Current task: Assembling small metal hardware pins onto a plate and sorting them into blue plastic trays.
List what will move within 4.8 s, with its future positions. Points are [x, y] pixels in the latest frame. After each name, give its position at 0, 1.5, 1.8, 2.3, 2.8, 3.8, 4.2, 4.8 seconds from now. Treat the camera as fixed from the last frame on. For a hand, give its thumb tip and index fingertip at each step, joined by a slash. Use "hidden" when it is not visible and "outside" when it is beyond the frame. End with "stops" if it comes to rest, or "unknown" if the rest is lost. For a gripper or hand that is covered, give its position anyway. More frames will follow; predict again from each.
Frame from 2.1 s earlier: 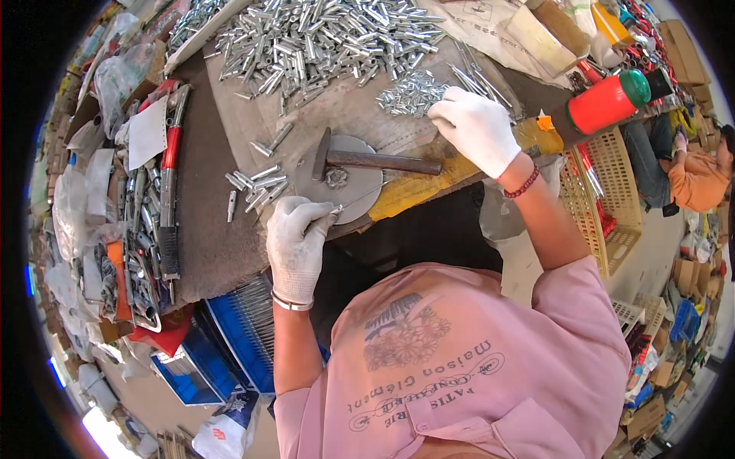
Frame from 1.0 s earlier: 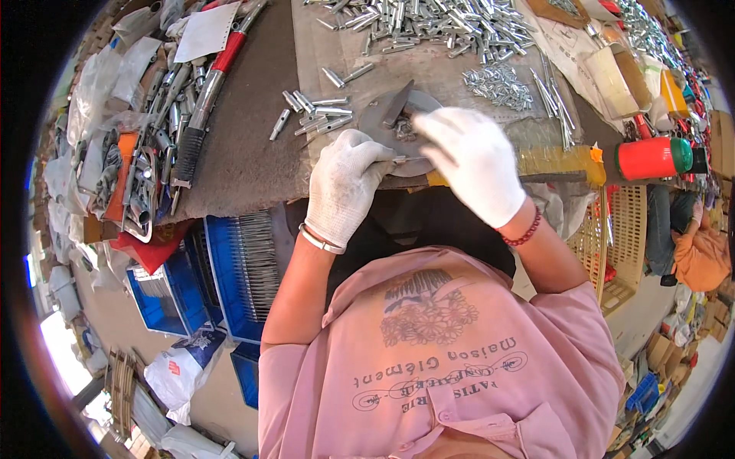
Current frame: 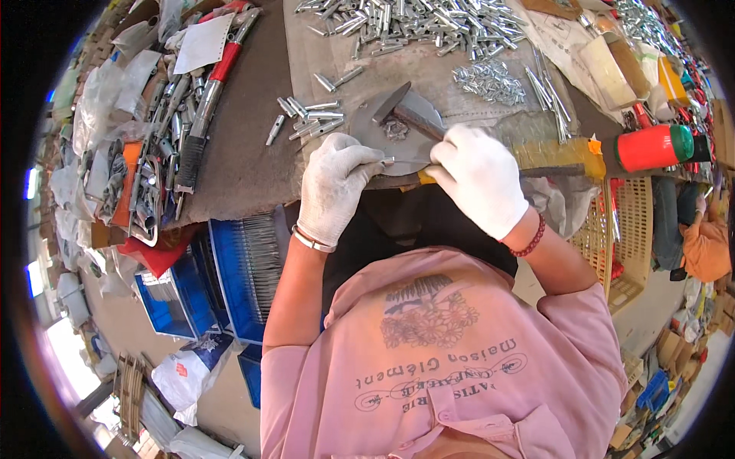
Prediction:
metal socket with thin rod: [388, 161] [267, 226] [240, 229] hidden hidden hidden hidden hidden
short metal socket: hidden hidden hidden hidden [273, 126] [376, 168] [378, 157] [381, 166]
thin metal rod: hidden hidden hidden hidden hidden [421, 162] [410, 155] [406, 163]
left hand: [379, 172]/[377, 161] [261, 225]/[253, 225] [234, 224]/[230, 228] [203, 252]/[206, 249] [273, 131]/[264, 130] [381, 174]/[375, 167] [376, 165]/[371, 158] [374, 174]/[373, 165]
right hand: [438, 170]/[442, 161] [436, 166]/[416, 152] [430, 171]/[411, 160] [412, 181]/[395, 174] [452, 171]/[451, 162] [421, 164]/[423, 163] [435, 152]/[438, 154] [430, 160]/[430, 161]

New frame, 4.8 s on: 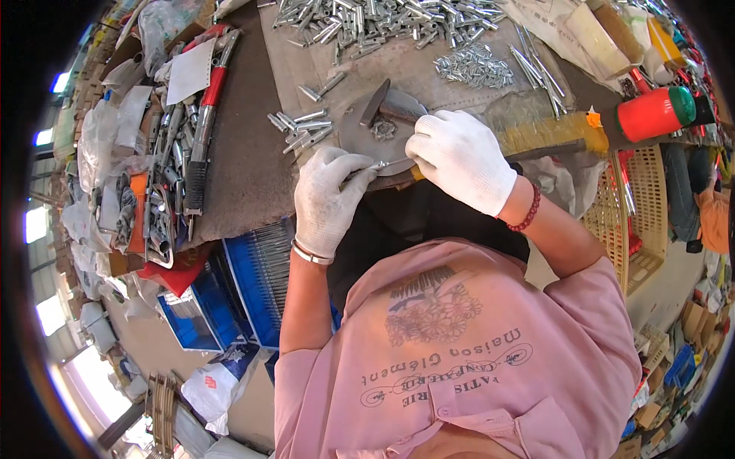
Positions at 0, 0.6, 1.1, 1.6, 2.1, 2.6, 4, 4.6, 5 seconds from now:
short metal socket: [374, 166] [375, 168] [375, 167] [377, 167] [379, 164] [375, 161] [376, 166] [353, 178] [263, 242]
thin metal rod: [399, 161] [402, 161] [405, 156] [410, 156] [406, 156] hidden [403, 173] [382, 210] [293, 249]
left hand: [369, 175]/[367, 166] [368, 175]/[369, 166] [367, 177]/[369, 165] [369, 175]/[370, 166] [376, 172]/[373, 166] [376, 174]/[373, 166] [371, 172]/[369, 159] [366, 200]/[343, 174] [272, 244]/[261, 242]
right hand: [423, 155]/[422, 156] [417, 152]/[419, 147] [510, 85]/[511, 81] [510, 90]/[514, 84] [426, 140]/[429, 133] [397, 161]/[396, 157] [426, 182]/[428, 171] [394, 233]/[389, 215] [434, 151]/[412, 123]

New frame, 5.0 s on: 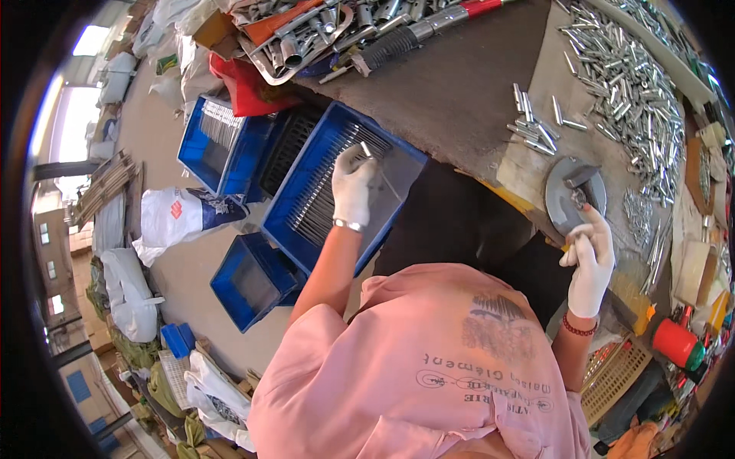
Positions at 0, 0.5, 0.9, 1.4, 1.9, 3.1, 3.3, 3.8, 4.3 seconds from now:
short metal socket: [366, 150] [350, 136] hidden hidden hidden hidden hidden hidden hidden
short metal socket: hidden hidden hidden [537, 139] [540, 130] [548, 201] [548, 201] [546, 200] [541, 204]
thin metal rod: hidden hidden hidden hidden [649, 261] [560, 214] [561, 211] [558, 210] [560, 218]
left hand: [376, 161]/[361, 147] [351, 136]/[337, 134] [314, 119]/[309, 122] [535, 147]/[541, 138] [523, 145]/[538, 136] [542, 204]/[548, 198] [542, 204]/[546, 197] [539, 202]/[545, 194] [531, 203]/[541, 199]
right hand: [580, 238]/[584, 206] [580, 239]/[582, 211] [566, 240]/[567, 215] [563, 253]/[562, 240] [639, 272]/[642, 274] [574, 231]/[574, 229] [573, 231]/[574, 228] [571, 227]/[570, 223] [610, 237]/[612, 232]

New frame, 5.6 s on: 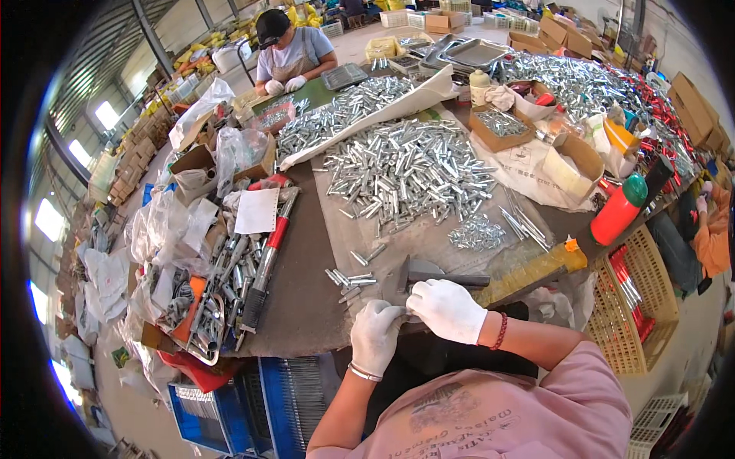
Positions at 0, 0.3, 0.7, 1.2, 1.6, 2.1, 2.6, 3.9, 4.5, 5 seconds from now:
hammer with dark handle: [441, 278] [441, 278] [441, 278] [438, 289] [431, 306] [434, 276] stops
short metal socket: [403, 313] [401, 315] [403, 314] [407, 310] [406, 312] [405, 314] [401, 315] [305, 368] [294, 368] [301, 363]
thin metal rod: hidden hidden hidden hidden hidden [427, 312] [419, 330] [336, 379] hidden hidden
left hand: [402, 318]/[402, 313] [402, 320]/[401, 315] [403, 318]/[400, 313] [397, 316]/[401, 310] [395, 320]/[400, 311] [403, 319]/[403, 313] [398, 324]/[395, 313] [314, 372]/[302, 366] [295, 369]/[291, 370] [301, 365]/[300, 361]
right hand: [416, 313]/[418, 310] [413, 315]/[417, 313] [420, 313]/[421, 305] [458, 299]/[441, 280] [460, 318]/[436, 304] [438, 314]/[444, 305] [430, 340]/[425, 332] [455, 298]/[438, 281] [457, 297]/[439, 284] [458, 296]/[443, 285]

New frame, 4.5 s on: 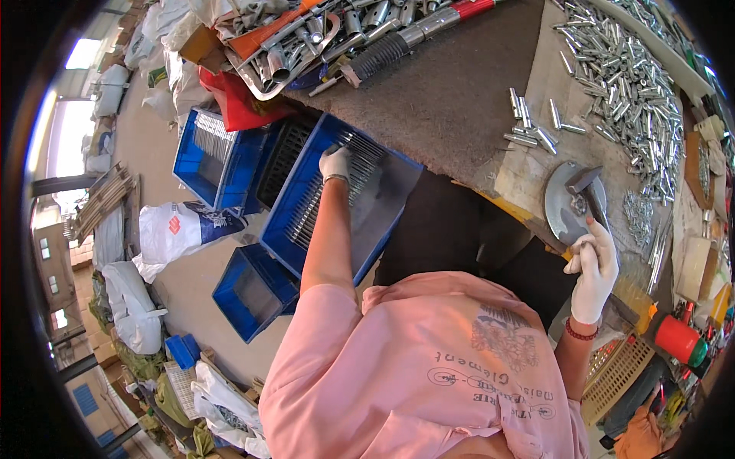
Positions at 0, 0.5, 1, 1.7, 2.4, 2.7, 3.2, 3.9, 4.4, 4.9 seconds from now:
short metal socket: hidden hidden hidden hidden [533, 139] [533, 143] [549, 209] stops
thin metal rod: hidden hidden hidden hidden hidden [654, 248] [633, 243] [555, 227] [565, 225] [558, 222]
left hand: [344, 146]/[339, 145] [354, 146]/[355, 142] [347, 148]/[340, 142] [341, 133]/[335, 135] [533, 142]/[537, 135] [542, 162]/[549, 143] [547, 213]/[553, 206] [537, 218]/[542, 213] [540, 214]/[547, 207] [540, 214]/[546, 207]
right hand: [587, 244]/[587, 217] [587, 245]/[587, 221] [589, 247]/[588, 223] [583, 252]/[584, 229] [627, 269]/[632, 264] [645, 265]/[649, 268] [634, 257]/[637, 251] [563, 238]/[562, 240] [575, 239]/[575, 237] [568, 236]/[568, 231]

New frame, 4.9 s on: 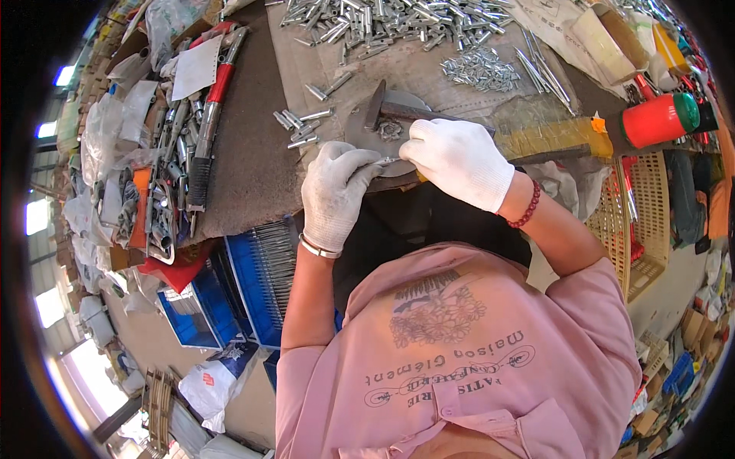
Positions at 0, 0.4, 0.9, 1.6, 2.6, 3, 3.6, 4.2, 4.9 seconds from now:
hammer with dark handle: [409, 112] [409, 112] [409, 112] [409, 112] [427, 118] [421, 134] [429, 117] stops
short metal socket: [381, 162] [383, 162] [378, 165] [386, 162] [384, 160] [383, 160] [383, 156] [341, 175] [267, 240]
thin metal rod: [397, 160] [395, 161] [412, 154] [407, 155] [419, 151] [410, 153] [408, 188] [370, 219] hidden
left hand: [377, 169]/[375, 160] [378, 171]/[377, 162] [374, 174]/[374, 163] [381, 169]/[379, 161] [378, 168]/[375, 160] [377, 170]/[375, 158] [373, 185]/[365, 159] [355, 199]/[328, 173] [271, 243]/[264, 247]
right hand: [420, 159]/[415, 156] [411, 160]/[408, 159] [526, 83]/[524, 81] [428, 144]/[429, 137] [456, 146]/[435, 115] [453, 162]/[429, 127] [421, 207]/[416, 196] [408, 214]/[387, 183] [442, 154]/[420, 134]

